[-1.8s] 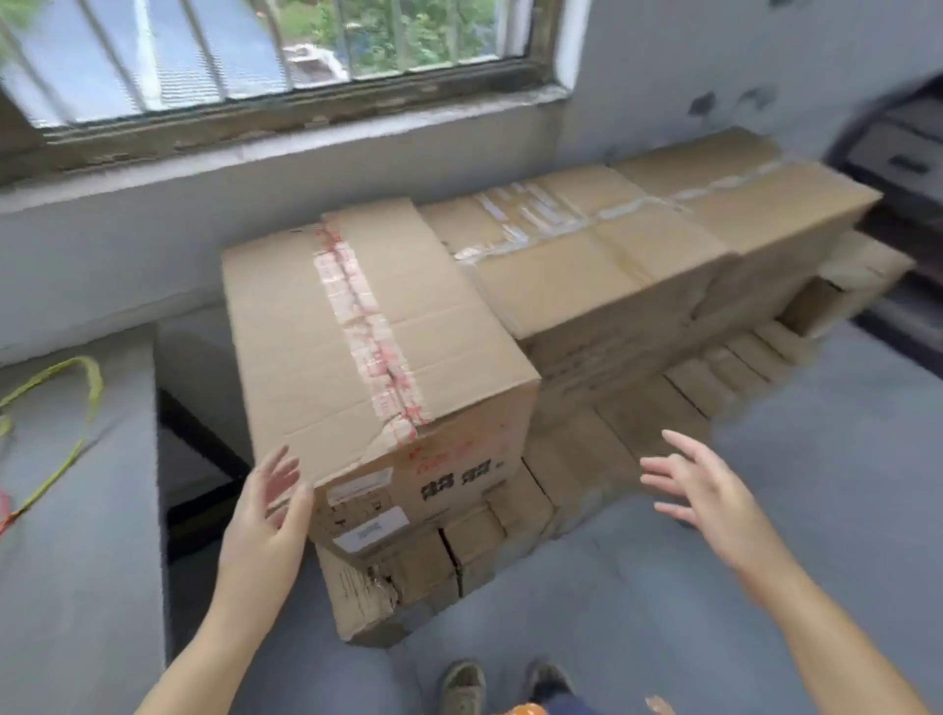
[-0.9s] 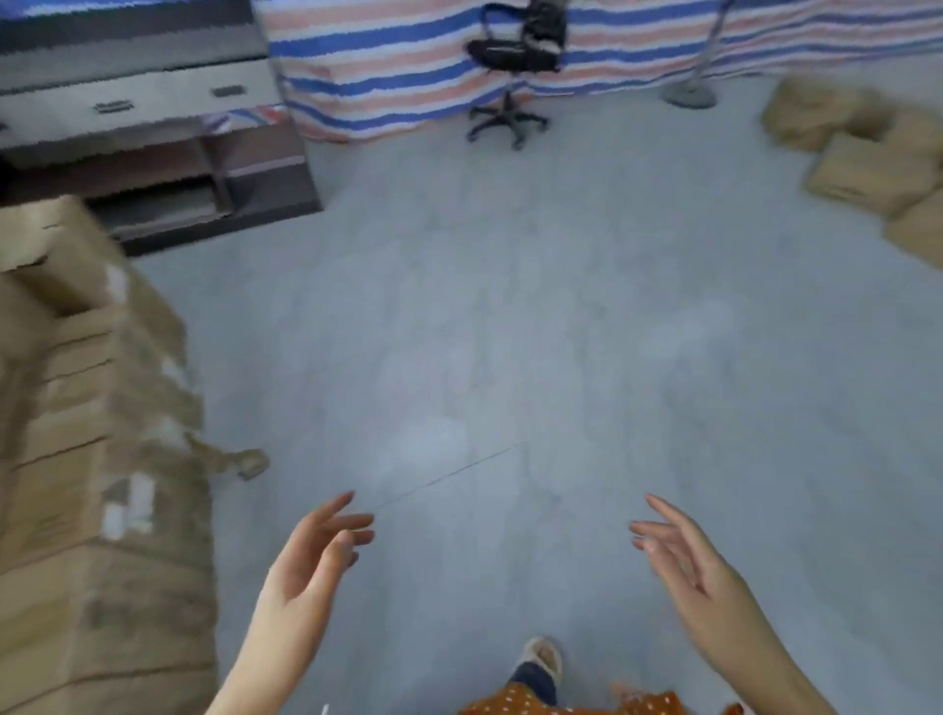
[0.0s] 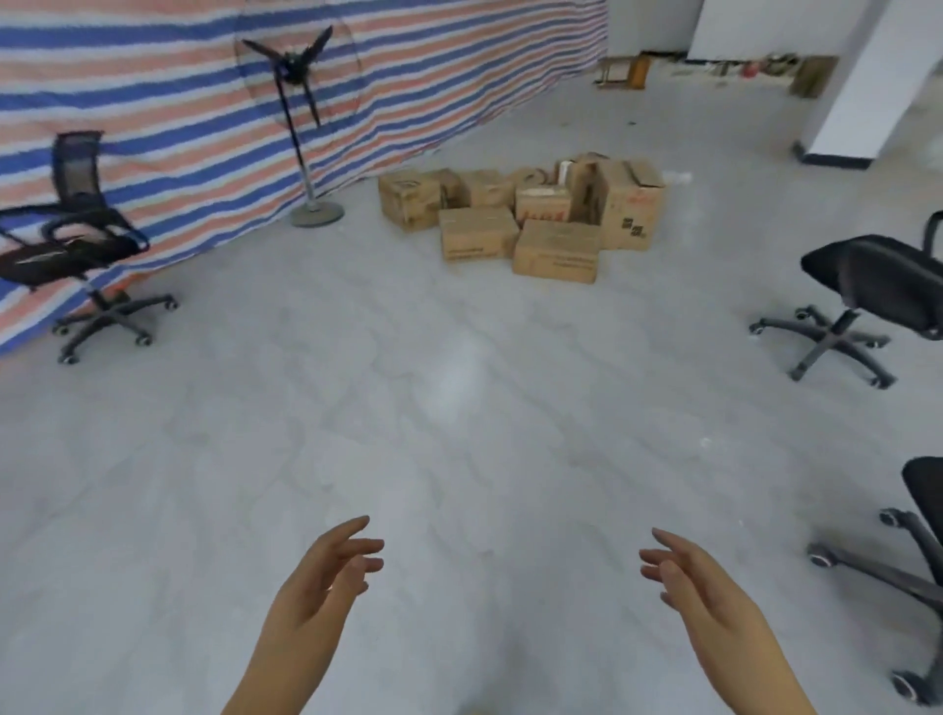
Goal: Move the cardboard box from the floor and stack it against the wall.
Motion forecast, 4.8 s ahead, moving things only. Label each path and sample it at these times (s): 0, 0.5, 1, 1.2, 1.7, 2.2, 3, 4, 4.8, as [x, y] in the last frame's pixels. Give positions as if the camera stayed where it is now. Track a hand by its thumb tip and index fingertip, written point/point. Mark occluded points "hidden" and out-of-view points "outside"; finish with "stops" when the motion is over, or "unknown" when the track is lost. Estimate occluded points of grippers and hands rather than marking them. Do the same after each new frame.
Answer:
flat cardboard box with green logos: [557, 251] [557, 251] [557, 251] [557, 251] [557, 251] [557, 251] [557, 251] [565, 232] [558, 146]
left hand: [356, 562]/[375, 528] [516, 329]/[522, 314] [541, 238]/[555, 227] [534, 208]/[542, 202] [538, 166]/[544, 161] [563, 115]/[558, 126] [551, 136]/[553, 136] [527, 219]/[528, 222] [519, 137]/[522, 136]
right hand: [651, 557]/[640, 537] [715, 374]/[704, 358] [685, 244]/[678, 235] [665, 217]/[659, 208] [634, 146]/[634, 173] [639, 132]/[637, 129] [618, 146]/[616, 150] [608, 227]/[608, 229] [610, 131]/[612, 138]

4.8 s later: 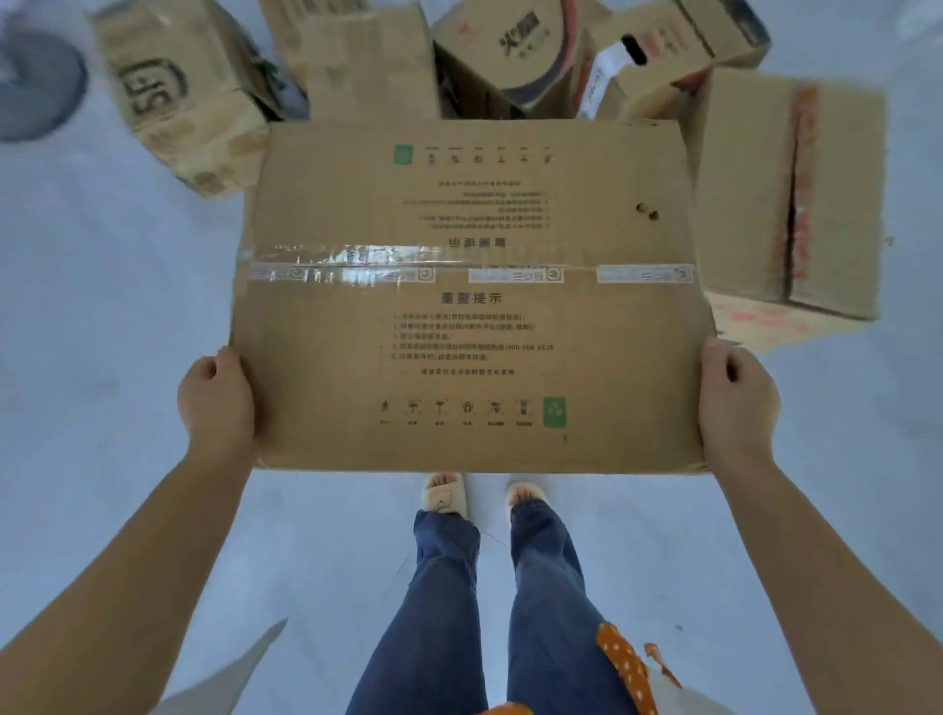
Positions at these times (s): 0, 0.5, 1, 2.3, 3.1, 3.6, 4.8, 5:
flat cardboard box with green logos: [471, 295] [303, 575] outside outside hidden hidden hidden hidden
left hand: [227, 359]/[226, 387] outside outside outside unknown
right hand: [721, 340]/[712, 386] [495, 396]/[516, 416] outside outside unknown

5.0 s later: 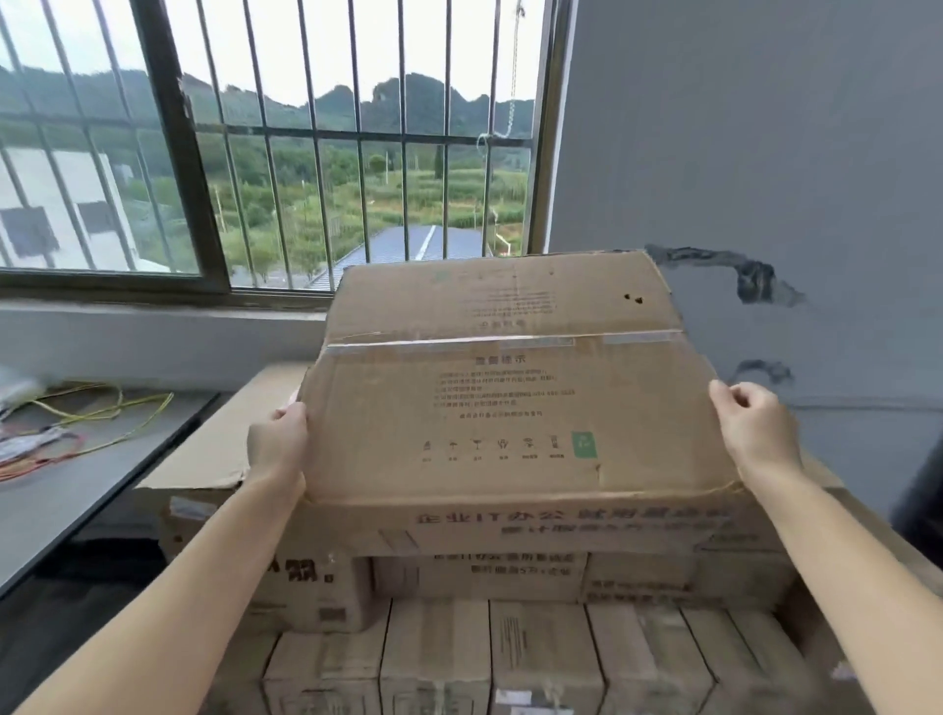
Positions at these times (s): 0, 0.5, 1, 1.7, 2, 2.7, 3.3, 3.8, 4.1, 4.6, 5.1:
flat cardboard box with green logos: [508, 401] [495, 347] [494, 372] [487, 375] [471, 353] [471, 353] hidden hidden hidden hidden hidden
left hand: [298, 411]/[307, 423] [363, 345]/[367, 352] [380, 358]/[386, 359] [376, 357]/[368, 349] [415, 349]/[415, 333] [468, 610]/[484, 595] unknown
right hand: [719, 381]/[730, 420] [628, 338]/[630, 359] [609, 360]/[609, 375] [593, 367]/[606, 363] [569, 384]/[577, 366] outside unknown

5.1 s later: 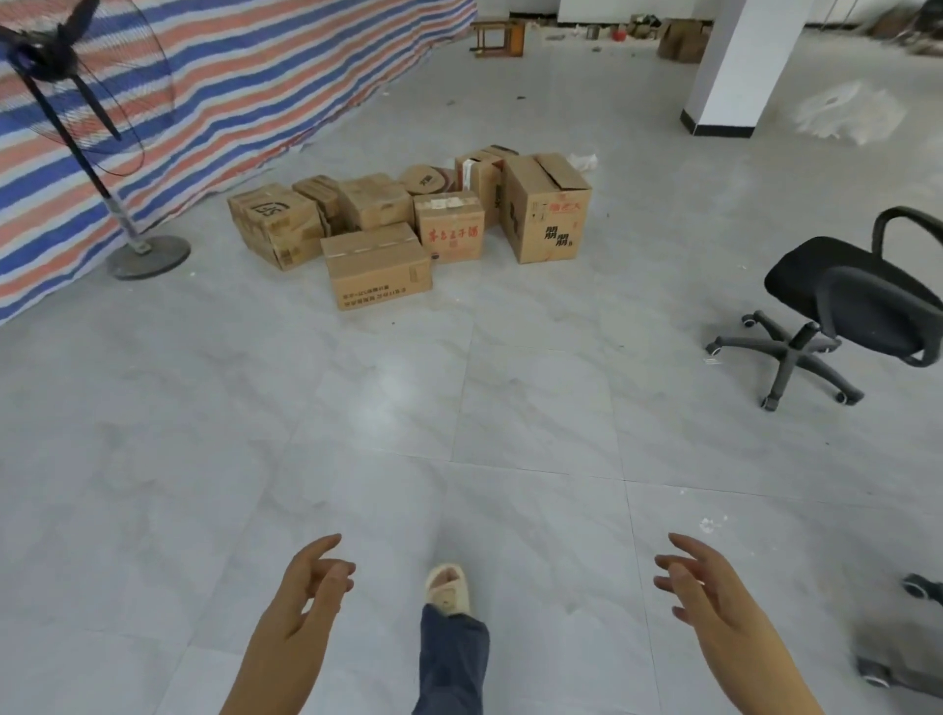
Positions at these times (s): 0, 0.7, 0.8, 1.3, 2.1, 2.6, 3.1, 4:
left hand: [346, 569]/[353, 539] [437, 263]/[442, 254] [449, 239]/[455, 233] [501, 157]/[502, 154] [522, 103]/[521, 104] [538, 127]/[535, 131] [531, 190]/[526, 196] [527, 148]/[523, 161]
right hand: [651, 561]/[660, 545] [600, 248]/[600, 288] [605, 224]/[604, 265] [624, 178]/[622, 175] [607, 126]/[606, 126] [603, 136]/[601, 135] [583, 185]/[586, 191] [579, 144]/[581, 154]

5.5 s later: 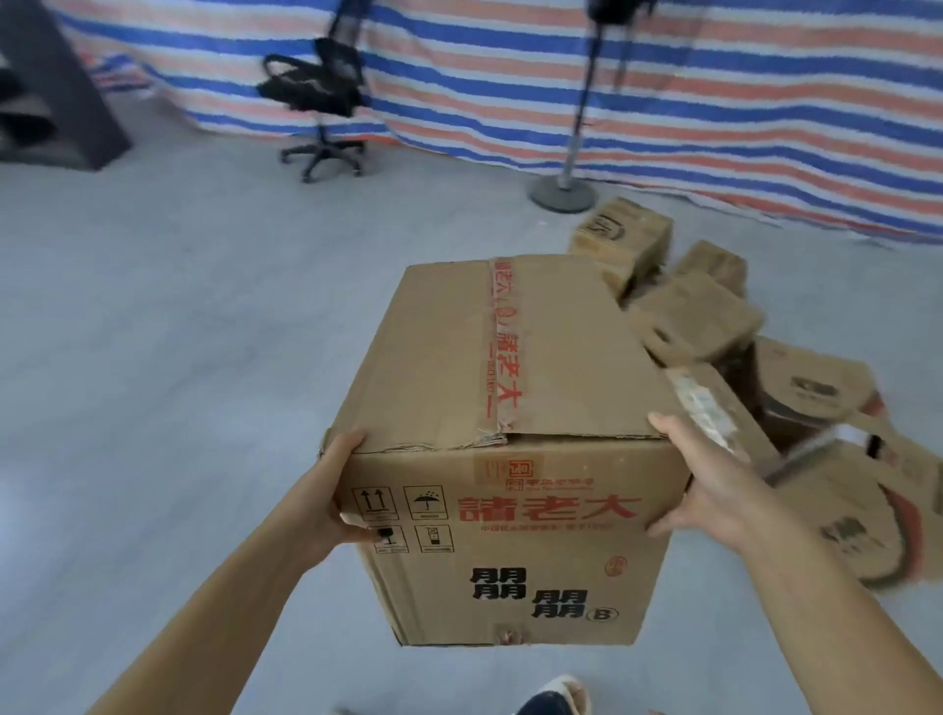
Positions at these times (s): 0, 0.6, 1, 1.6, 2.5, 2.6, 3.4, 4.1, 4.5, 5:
tall cardboard box with red-printed tape: [508, 442] outside outside outside outside outside outside hidden outside outside
left hand: [371, 431]/[371, 448] outside outside outside unknown
right hand: [641, 418]/[638, 422] outside outside outside outside outside outside outside outside outside

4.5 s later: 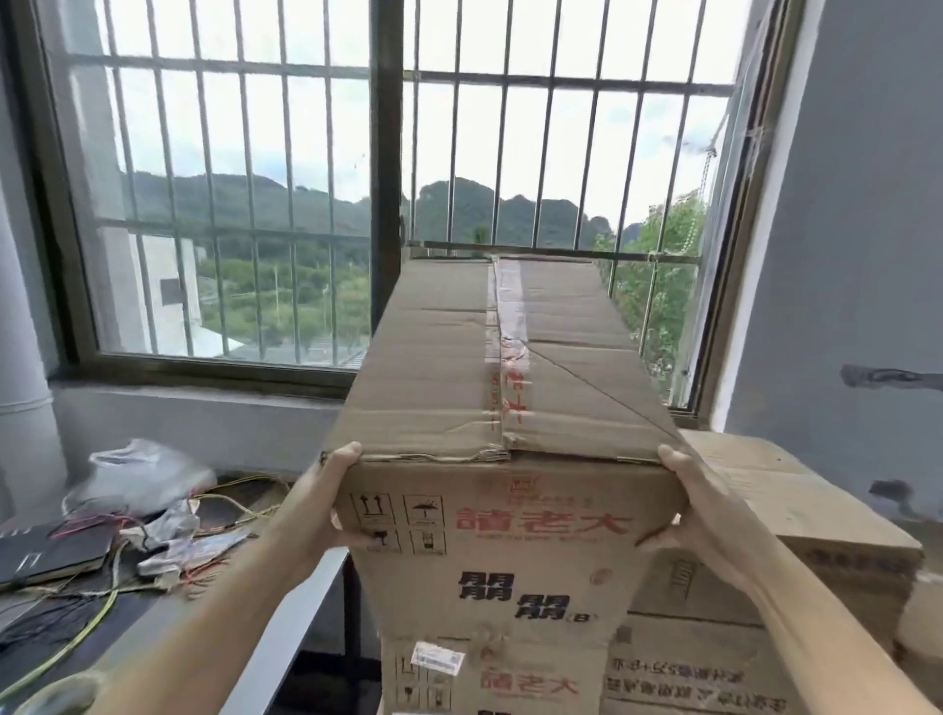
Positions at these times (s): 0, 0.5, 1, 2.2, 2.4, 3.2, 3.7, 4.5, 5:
tall cardboard box with red-printed tape: [504, 457] [503, 466] [501, 456] [641, 652] hidden hidden hidden hidden hidden
left hand: [359, 440]/[374, 441] [397, 413]/[395, 403] [400, 422]/[405, 409] outside outside unknown
right hand: [659, 442]/[640, 419] [610, 432]/[614, 428] [604, 433]/[610, 426] unknown

